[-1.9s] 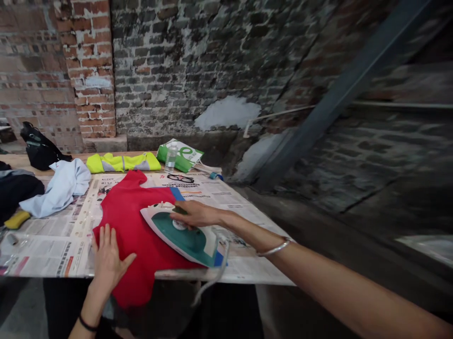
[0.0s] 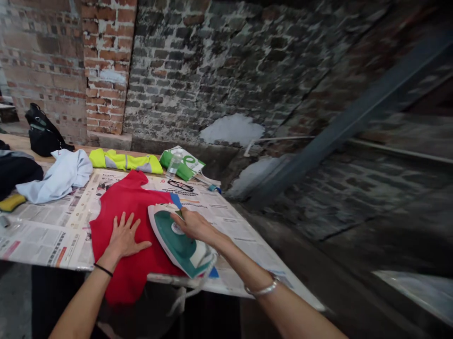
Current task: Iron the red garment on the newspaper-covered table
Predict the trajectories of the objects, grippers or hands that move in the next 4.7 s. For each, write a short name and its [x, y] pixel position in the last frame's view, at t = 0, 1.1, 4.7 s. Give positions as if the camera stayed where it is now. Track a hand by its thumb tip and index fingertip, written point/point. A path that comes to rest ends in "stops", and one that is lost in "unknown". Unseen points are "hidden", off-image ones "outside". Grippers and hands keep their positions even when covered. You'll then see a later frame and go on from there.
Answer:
teal and white clothes iron: [180, 240] [171, 215] hidden
left hand: [150, 242]/[139, 219] [149, 242]/[138, 221] [99, 217]/[100, 207]
right hand: [170, 213]/[176, 217] [166, 194]/[171, 201] unknown

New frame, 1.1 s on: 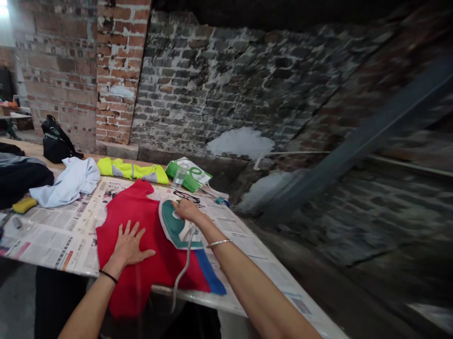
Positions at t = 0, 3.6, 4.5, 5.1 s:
teal and white clothes iron: [178, 225] hidden [172, 246] [153, 236]
left hand: [155, 252]/[144, 229] [106, 223]/[107, 213] [106, 224]/[108, 214] [105, 219]/[107, 210]

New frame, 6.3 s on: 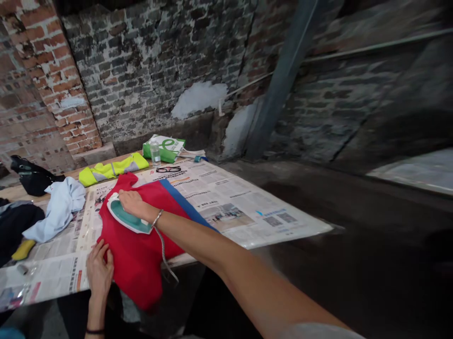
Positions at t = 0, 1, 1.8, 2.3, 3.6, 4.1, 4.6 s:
teal and white clothes iron: [129, 216] [154, 242] [186, 220] [169, 202] [173, 203] [185, 233] [143, 222]
left hand: [107, 251]/[109, 245] [105, 249]/[108, 244] [136, 247]/[138, 240] [161, 251]/[155, 234] [161, 257]/[157, 238] [167, 259]/[159, 240] [147, 253]/[141, 239]
right hand: [126, 199]/[123, 199] [156, 225]/[146, 224] [173, 202]/[177, 204] [157, 186]/[160, 189] [161, 185]/[165, 185] [169, 213]/[172, 211] [130, 207]/[133, 202]

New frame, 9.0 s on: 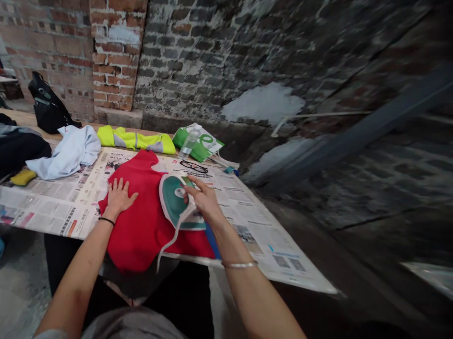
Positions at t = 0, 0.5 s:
teal and white clothes iron: [180, 202] [166, 216]
right hand: [180, 184]/[184, 177] [170, 207]/[160, 190]

